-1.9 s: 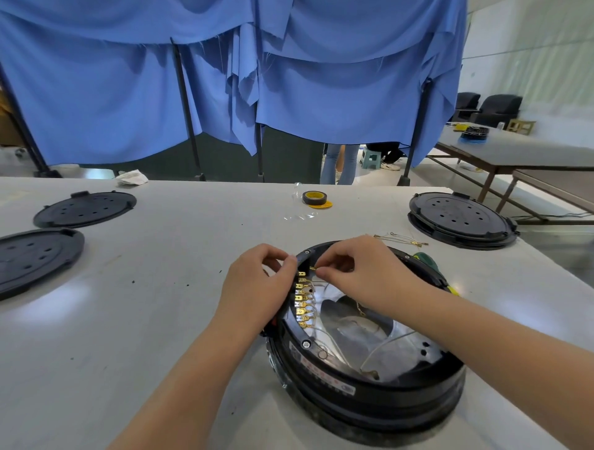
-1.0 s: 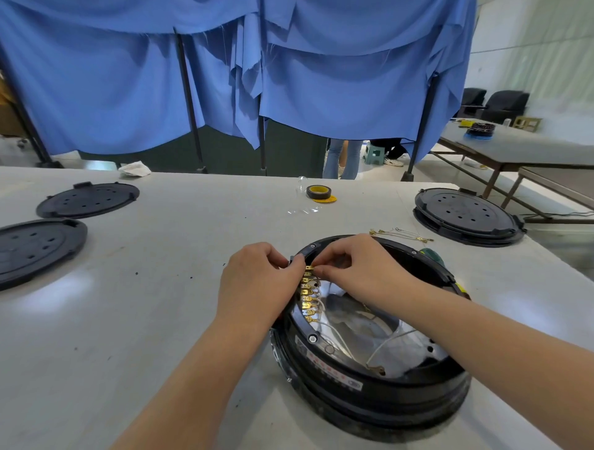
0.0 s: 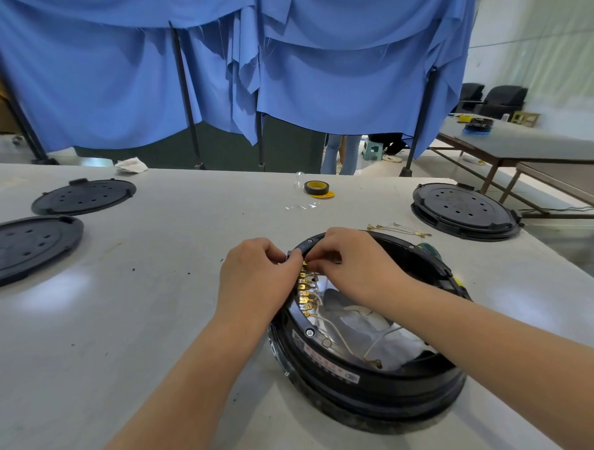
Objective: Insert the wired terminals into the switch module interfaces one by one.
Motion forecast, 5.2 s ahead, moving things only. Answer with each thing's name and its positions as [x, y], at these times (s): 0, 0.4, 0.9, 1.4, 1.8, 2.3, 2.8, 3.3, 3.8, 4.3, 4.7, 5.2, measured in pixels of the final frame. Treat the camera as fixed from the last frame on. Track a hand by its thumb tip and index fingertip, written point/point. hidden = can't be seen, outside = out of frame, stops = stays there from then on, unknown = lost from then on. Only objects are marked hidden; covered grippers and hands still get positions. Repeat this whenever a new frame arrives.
white wire with brass terminals: [306, 264] [306, 266] [310, 264] [341, 265] stops
white wire with brass terminals: hidden hidden hidden hidden [384, 228] [382, 212] [330, 249] [328, 274] [328, 276] [323, 276] [313, 276] [311, 274]
left hand: [297, 245]/[289, 263] [298, 245]/[288, 262] [297, 248]/[292, 251] [302, 252]/[301, 244] [300, 252]/[300, 246] [300, 251]/[300, 245] [299, 249]/[289, 253] [295, 248]/[270, 277] [297, 247]/[268, 280] [297, 247]/[272, 278] [297, 247]/[270, 278] [297, 247]/[274, 278]
right hand: [306, 260]/[299, 261] [304, 261]/[297, 261] [306, 263]/[304, 255] [385, 221]/[385, 222] [386, 236]/[391, 234] [379, 209]/[382, 214] [334, 254]/[330, 256] [333, 275]/[327, 278] [332, 277]/[326, 281] [327, 280]/[319, 282] [311, 274]/[309, 278] [308, 274]/[304, 275]

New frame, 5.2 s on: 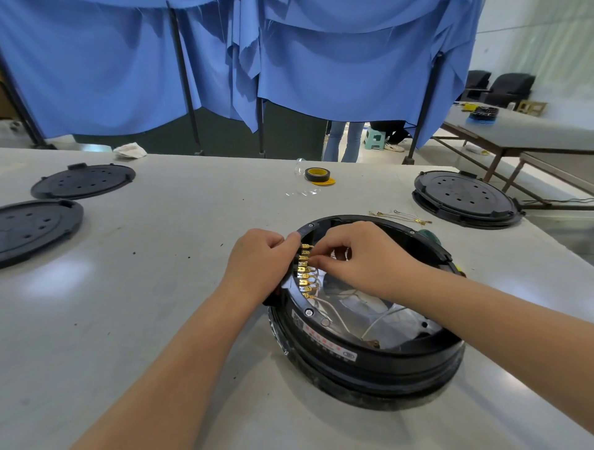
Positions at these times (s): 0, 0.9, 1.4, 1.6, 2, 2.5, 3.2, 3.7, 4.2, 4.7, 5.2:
white wire with brass terminals: [311, 259] [314, 255] [344, 260] [344, 260] [344, 260] [344, 260] [344, 260] [344, 260] hidden hidden hidden
white wire with brass terminals: hidden hidden hidden hidden hidden [395, 221] [375, 214] [350, 203] [332, 265] stops
white wire with brass terminals: hidden hidden hidden hidden hidden [397, 194] hidden hidden [408, 219] stops
left hand: [297, 232]/[274, 261] [296, 233]/[271, 261] [303, 235]/[304, 228] stops
right hand: [308, 258]/[304, 259] [312, 250]/[308, 247] [397, 203]/[393, 202] [394, 212]/[390, 207] [394, 211]/[390, 218] [395, 196]/[394, 192] [363, 221]/[376, 225] [336, 207]/[346, 224] [307, 284]/[318, 287] [305, 283]/[315, 280] [303, 279]/[314, 273]

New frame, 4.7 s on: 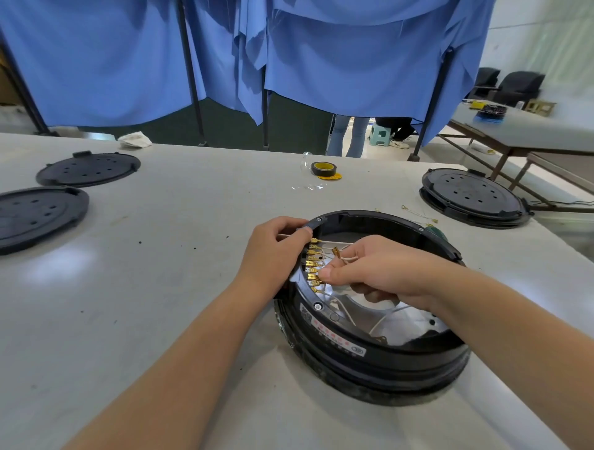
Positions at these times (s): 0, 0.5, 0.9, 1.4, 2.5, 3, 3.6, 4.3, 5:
white wire with brass terminals: [342, 259] [344, 258] [343, 258] [357, 254] [327, 270] [323, 267] [321, 266] [320, 265] [347, 278]
right hand: [313, 277]/[323, 274] [310, 273]/[321, 268] [308, 271]/[318, 276] [344, 234]/[328, 262] [318, 264]/[316, 279] [317, 260]/[317, 277] [315, 259]/[317, 276] [311, 259]/[316, 277] [344, 234]/[348, 240]

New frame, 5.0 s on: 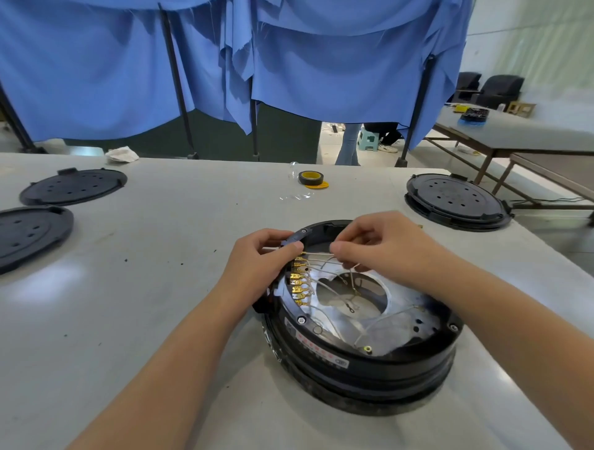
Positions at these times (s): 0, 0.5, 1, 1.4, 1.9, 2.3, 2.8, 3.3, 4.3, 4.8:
round black housing with metal plate: [358, 311] [343, 309] [330, 310] [321, 313] [308, 304] [310, 303] [310, 303] [310, 303] [307, 307] [308, 308]
white wire with brass terminals: hidden [388, 220] [388, 220] [388, 220] [388, 220] [389, 224] [391, 200] [367, 234] [371, 270] [374, 271]
left hand: [300, 243]/[299, 234] [280, 242]/[284, 232] [313, 244]/[318, 227] [390, 268]/[388, 263] [397, 278]/[385, 272] [386, 276]/[384, 271] [390, 273]/[384, 271] [378, 228]/[389, 213] [375, 268]/[382, 271] [376, 268]/[385, 270]
right hand: [326, 246]/[331, 251] [396, 242]/[379, 228] [386, 243]/[371, 227] [398, 240]/[379, 224] [377, 228]/[362, 226] [412, 227]/[411, 225] [415, 208]/[414, 214] [382, 236]/[384, 223] [391, 248]/[377, 231] [391, 249]/[376, 234]

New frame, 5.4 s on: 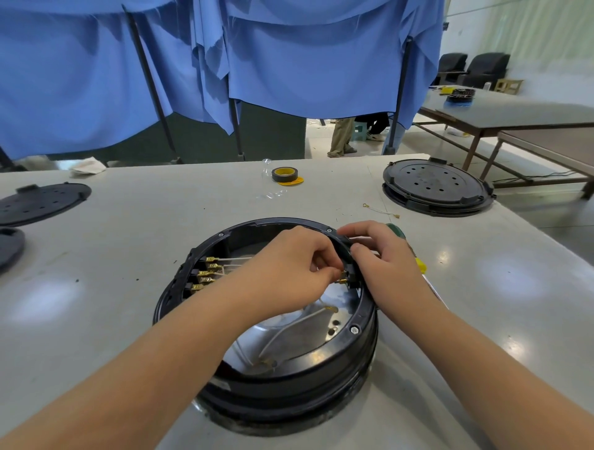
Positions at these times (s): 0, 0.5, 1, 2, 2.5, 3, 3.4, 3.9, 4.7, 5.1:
white wire with brass terminals: [340, 275] [341, 275] [342, 274] [331, 275] [326, 275] [326, 275] [326, 275] hidden hidden hidden
white wire with brass terminals: [381, 212] [381, 212] [381, 212] [380, 212] [335, 203] [338, 250] [325, 262] [331, 275] stops
left hand: [338, 271]/[346, 274] [339, 270]/[347, 275] [340, 269]/[347, 273] [343, 258]/[341, 274] [331, 224]/[339, 225] [335, 251]/[344, 251] [325, 256]/[335, 261] [329, 266]/[348, 268] stops
right hand: [357, 248]/[337, 233] [358, 247]/[337, 232] [356, 247]/[336, 232] [396, 215]/[398, 217] [356, 211]/[358, 216] [342, 244]/[338, 251] [351, 247]/[335, 247] [354, 248]/[335, 249] [362, 247]/[334, 246] [363, 247]/[335, 247]

